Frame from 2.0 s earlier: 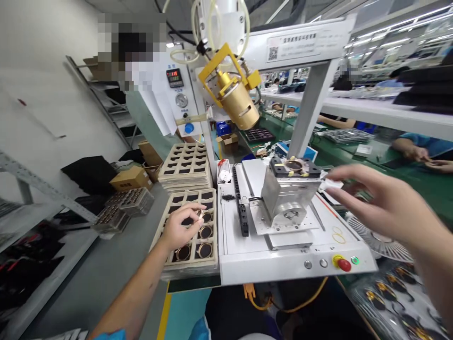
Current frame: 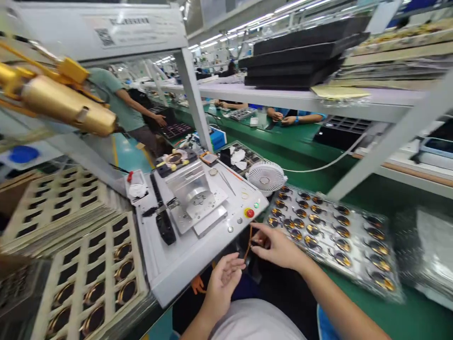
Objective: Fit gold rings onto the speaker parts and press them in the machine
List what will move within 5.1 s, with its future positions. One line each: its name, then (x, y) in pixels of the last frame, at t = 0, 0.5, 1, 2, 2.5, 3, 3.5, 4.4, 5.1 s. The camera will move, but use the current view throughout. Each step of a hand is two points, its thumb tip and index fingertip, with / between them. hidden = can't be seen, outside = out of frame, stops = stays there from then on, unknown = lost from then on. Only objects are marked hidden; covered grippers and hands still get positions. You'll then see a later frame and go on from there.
gold ring: (256, 241) (247, 265) (246, 268) (225, 296) (217, 286) (241, 283) (245, 291) (227, 270) (230, 276)
round black part with flex cable: hidden hidden hidden (237, 262) (222, 251) (232, 245) (242, 246) (237, 268) (231, 276)
left hand: (241, 271)/(240, 257) (250, 272)/(247, 253) (247, 276)/(243, 258) (216, 311)/(232, 257) (211, 299)/(220, 251) (254, 301)/(231, 246) (256, 320)/(242, 260) (229, 288)/(224, 257) (235, 300)/(224, 264)
right hand: (254, 250)/(248, 227) (256, 266)/(255, 239) (292, 222)/(287, 223) (240, 258)/(238, 266) (226, 209)/(231, 209) (227, 255)/(227, 238) (239, 248)/(236, 242) (231, 268)/(241, 270) (228, 279)/(238, 267)

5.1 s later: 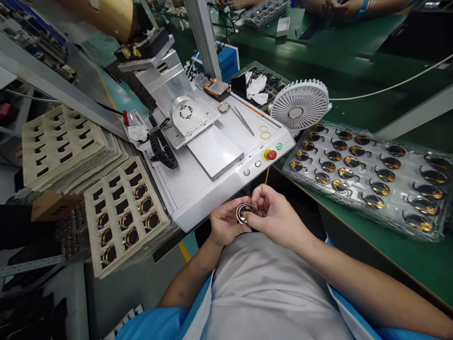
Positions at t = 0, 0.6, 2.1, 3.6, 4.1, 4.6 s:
gold ring: (246, 212) (245, 215) (238, 200) hidden hidden hidden
gold ring: (103, 221) (103, 221) (103, 221) (103, 221) (94, 227) (85, 233)
round black part with flex cable: (246, 212) (245, 215) (238, 200) hidden hidden hidden
left hand: (250, 231)/(238, 202) (250, 232)/(238, 203) (248, 209)/(227, 182) (252, 210)/(253, 203) (106, 227)/(114, 224) (91, 232)/(100, 236)
right hand: (244, 215)/(254, 205) (242, 215)/(254, 205) (239, 197)/(252, 200) unknown

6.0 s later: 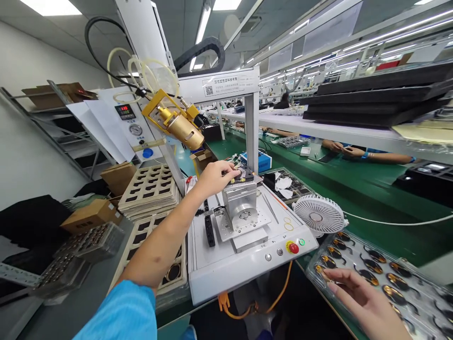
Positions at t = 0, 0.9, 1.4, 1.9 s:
left hand: (239, 171)/(234, 180) (252, 246)/(247, 227) unknown

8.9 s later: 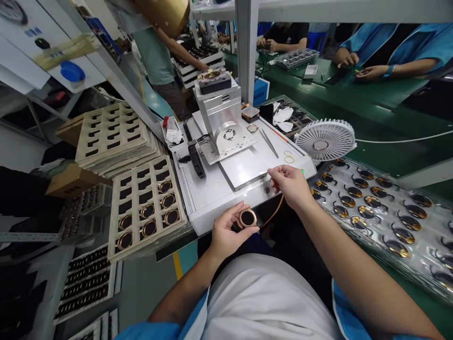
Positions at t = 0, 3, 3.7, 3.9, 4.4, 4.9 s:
gold ring: (213, 76) (213, 76) (264, 67) (285, 134) (317, 188) (291, 194)
gold ring: (166, 187) (166, 187) (154, 182) (170, 150) (225, 91) (225, 97)
left hand: (257, 230)/(244, 202) (165, 196)/(170, 194) (155, 180)/(155, 190) (174, 143)/(168, 159) (227, 77)/(228, 97) (238, 136)/(234, 94)
right hand: (262, 168)/(273, 176) (265, 151)/(270, 141) (263, 66)/(262, 46) (292, 140)/(290, 122) (323, 198)/(318, 177) (290, 194)/(293, 171)

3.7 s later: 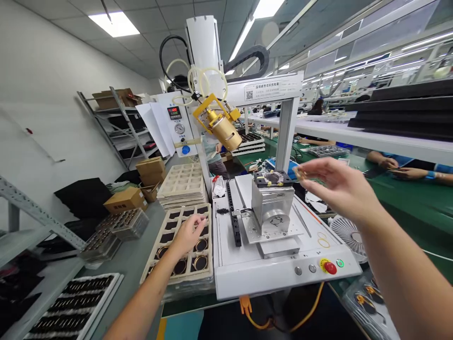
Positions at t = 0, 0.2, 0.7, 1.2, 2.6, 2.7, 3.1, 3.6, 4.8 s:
gold ring: (300, 174) (318, 219) (363, 286) (334, 288) (313, 330) (310, 330) (299, 329) outside (278, 318)
gold ring: (201, 222) (226, 203) (271, 175) (270, 178) (260, 162) stops
round black part with flex cable: hidden hidden hidden hidden hidden hidden (383, 284) (319, 321) (292, 293)
left hand: (204, 221)/(201, 229) (234, 201)/(226, 210) (275, 174)/(274, 181) (278, 208)/(277, 180) outside/(308, 314) outside/(305, 314) outside/(298, 316) outside/(307, 315) (273, 325)/(285, 294)
right hand: (300, 181)/(299, 170) (320, 226)/(319, 212) (367, 298)/(360, 272) (330, 286)/(333, 257) (386, 283)/(382, 278) (380, 281)/(378, 278) (384, 284)/(369, 276) (314, 313)/(307, 302) (297, 293)/(300, 300)

